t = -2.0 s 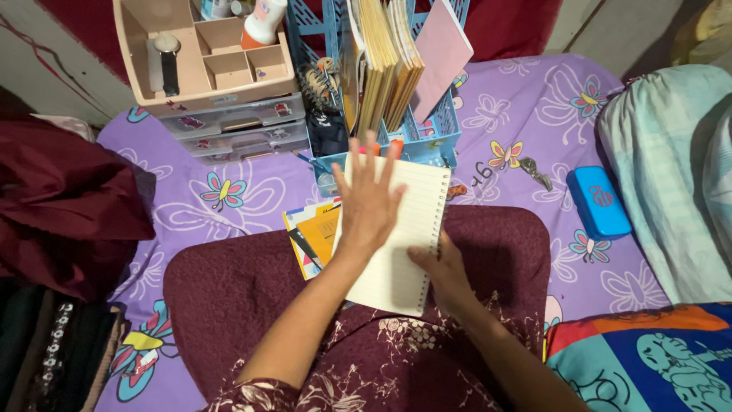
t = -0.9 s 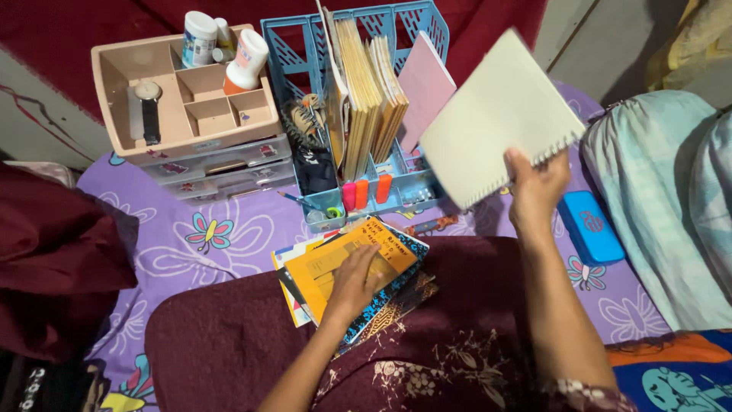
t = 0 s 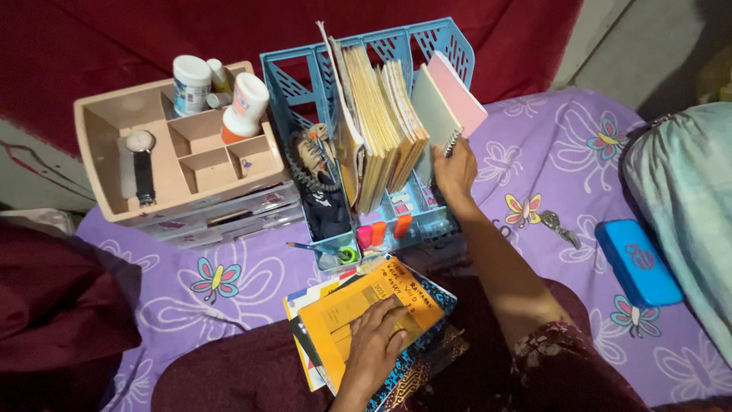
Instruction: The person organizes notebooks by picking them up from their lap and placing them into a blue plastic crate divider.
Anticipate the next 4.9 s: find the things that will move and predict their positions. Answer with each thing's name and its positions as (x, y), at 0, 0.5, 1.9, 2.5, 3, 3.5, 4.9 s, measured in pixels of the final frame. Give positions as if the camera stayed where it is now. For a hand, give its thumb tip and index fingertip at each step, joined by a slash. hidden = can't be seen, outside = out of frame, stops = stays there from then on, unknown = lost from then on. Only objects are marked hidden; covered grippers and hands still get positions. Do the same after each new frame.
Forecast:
white lined spiral notebook: (435, 117) (438, 113) (438, 140) stops
yellow booklet with handwriting: (368, 317) (368, 317) (397, 305) (392, 334) (354, 320) (354, 302) (340, 276)
black notebook with sticker designs: (302, 339) (302, 339) (351, 315) (320, 306) (310, 291) (293, 301) (271, 274)
blue speckled memo pad: (406, 357) (406, 357) (406, 357) (406, 357) (406, 357) (406, 357) (394, 322)
left hand: (404, 335)/(403, 310) (403, 337)/(403, 313) (292, 327)/(293, 311) (332, 318)/(338, 302) (285, 318)/(280, 301) (314, 322)/(281, 298) (302, 323)/(303, 301)
right hand: (436, 148)/(449, 140) (440, 144)/(461, 129) (433, 340)/(405, 328) (446, 323)/(433, 323) (399, 318)/(378, 316) (381, 358)/(373, 327) (435, 287)/(440, 279)

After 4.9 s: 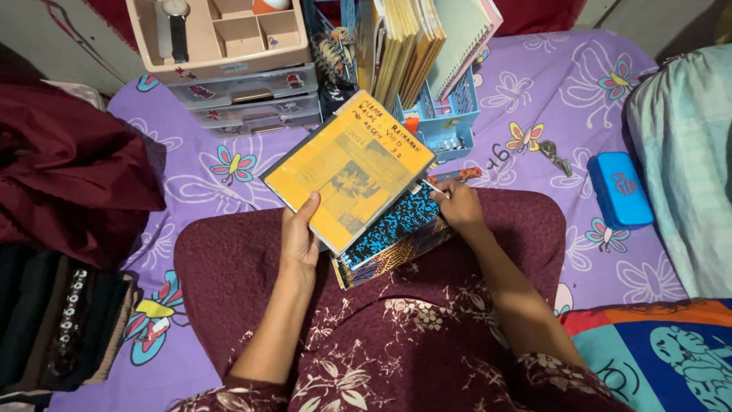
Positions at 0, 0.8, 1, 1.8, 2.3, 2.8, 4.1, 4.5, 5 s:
yellow booklet with handwriting: (349, 172) (337, 156) (342, 166) (342, 176) (334, 162) (354, 182) (370, 226) (369, 216) (378, 225)
black notebook with sticker designs: (286, 162) (269, 154) (272, 157) (271, 167) (277, 170) (284, 172) hidden (297, 205) (316, 204)
blue speckled memo pad: (392, 223) (382, 221) (385, 217) (406, 208) (403, 204) (419, 213) (421, 223) (451, 242) (453, 252)
left hand: (315, 194)/(315, 181) (300, 178)/(303, 165) (305, 184)/(307, 171) (301, 191)/(305, 179) (290, 183)/(295, 171) (309, 194)/(314, 184) (316, 223)/(326, 225) (331, 236)/(329, 221) (359, 234)/(343, 202)
right hand: (433, 194)/(439, 189) (376, 263)/(363, 227) (370, 244)/(366, 222) (380, 212)/(376, 209) (382, 211)/(374, 208) (383, 210)/(372, 213) (396, 241)/(397, 243) (416, 261)/(405, 260) (393, 257)/(377, 231)

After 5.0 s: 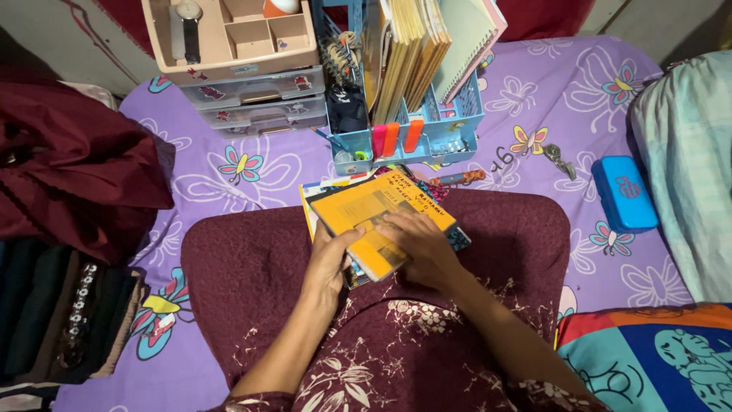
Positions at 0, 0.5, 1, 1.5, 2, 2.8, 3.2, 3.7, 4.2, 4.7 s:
yellow booklet with handwriting: (381, 220) (390, 209) (398, 200) (400, 193) (407, 196) hidden hidden hidden hidden hidden
black notebook with sticker designs: (320, 198) (359, 215) (383, 203) (385, 196) (372, 200) hidden hidden hidden hidden hidden
blue speckled memo pad: (453, 236) (393, 225) (386, 212) (388, 206) (394, 213) (410, 191) (433, 177) (469, 135) (527, 5) (463, 4)
pink speckled memo pad: (432, 191) (432, 191) (432, 191) (378, 227) (370, 218) (391, 246) stops
left hand: (362, 228)/(347, 197) (347, 217)/(345, 213) (340, 222)/(343, 208) (350, 212)/(332, 193) (362, 217)/(330, 184) (391, 188)/(366, 161) (406, 194)/(370, 150) (416, 168)/(389, 134) (412, 160)/(408, 125) (409, 162)/(410, 131)
right hand: (395, 252)/(380, 225) (414, 236)/(400, 221) (428, 220)/(417, 202) (433, 219)/(419, 199) (416, 214)/(409, 202) (431, 216)/(438, 188) (444, 207)/(456, 190) (476, 177)/(481, 170) (518, 72)/(531, 62) (453, 65)/(464, 56)

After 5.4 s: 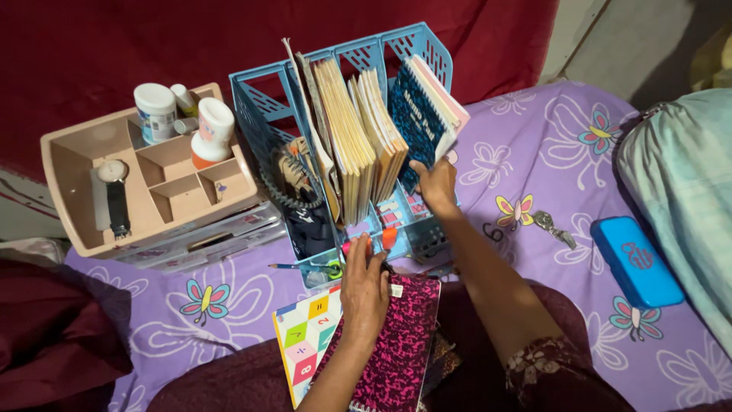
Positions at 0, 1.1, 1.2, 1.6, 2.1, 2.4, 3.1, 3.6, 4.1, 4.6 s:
blue speckled memo pad: (419, 124) (405, 182) (405, 182) (405, 182) (405, 182) (405, 182) (405, 182) (405, 182) hidden hidden
pink speckled memo pad: (389, 343) (383, 331) (384, 328) (393, 317) (386, 336) (447, 294) (462, 138) (432, 120) (422, 123) (415, 123)
left hand: (384, 276)/(382, 252) (348, 348)/(341, 329) (348, 347)/(341, 327) (352, 351)/(341, 316) (340, 352)/(348, 321) (320, 316)/(351, 312) (384, 339)/(387, 320) stops
right hand: (413, 164)/(423, 167) (407, 303)/(413, 272) (409, 302)/(414, 272) (440, 275)/(440, 255) (436, 332)/(432, 311) (464, 303)/(475, 297) (453, 172)/(462, 156) (429, 155)/(453, 135) (423, 163)/(441, 164) (424, 162)/(437, 157)

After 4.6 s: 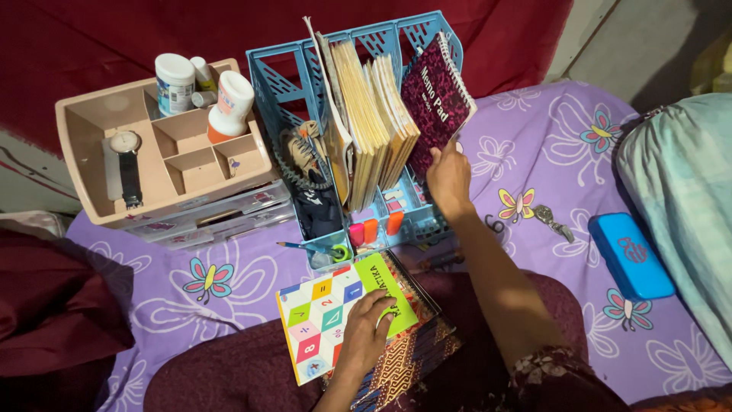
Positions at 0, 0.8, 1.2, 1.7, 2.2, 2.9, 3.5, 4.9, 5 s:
pink speckled memo pad: (435, 105) (431, 112) (431, 117) (429, 154) stops
white and green math notebook: (345, 316) (345, 316) (345, 316) (353, 319) (353, 334) (367, 337) (498, 278) (408, 129) (406, 139)
left hand: (390, 318)/(392, 302) (391, 319)/(394, 302) (390, 316)/(392, 300) (317, 308)/(316, 295) (290, 318)/(287, 312) (342, 324)/(329, 288) (371, 329)/(368, 300) (368, 331)/(369, 310) (368, 332)/(369, 311)
right hand: (435, 149)/(447, 145) (431, 153)/(442, 159) (426, 160)/(438, 162) (410, 279)/(409, 276) (401, 373)/(383, 333) (445, 323)/(435, 312) (502, 243)/(499, 242) (427, 152)/(443, 151) (424, 160)/(434, 153)

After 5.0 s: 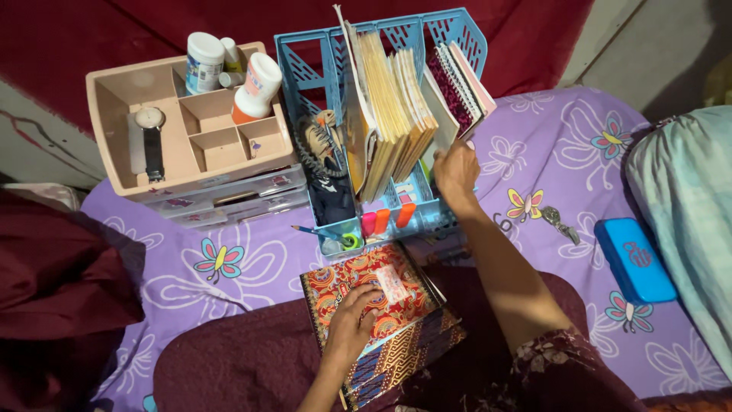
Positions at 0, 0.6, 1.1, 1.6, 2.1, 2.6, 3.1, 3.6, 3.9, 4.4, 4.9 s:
white and green math notebook: (439, 114) (447, 201) stops
red batik notebook: (368, 296) (368, 296) (361, 310) (366, 330) (417, 336) (396, 374) (531, 179) (517, 144) (488, 143) (506, 134) (479, 146)
left hand: (377, 314)/(379, 294) (373, 312)/(379, 291) (316, 299)/(314, 285) (316, 297)/(310, 289) (352, 330)/(360, 312) (338, 304)/(327, 274) (361, 310)/(366, 292) (355, 313)/(358, 298) stops
right hand: (438, 152)/(449, 145) (448, 150)/(450, 136) (386, 317)/(374, 290) (410, 360)/(388, 332) (423, 312)/(419, 284) (436, 341)/(415, 314) (514, 222)/(518, 215) (506, 192)/(512, 185) (494, 188)/(502, 174) (514, 173)/(524, 152) (485, 187)/(498, 171)

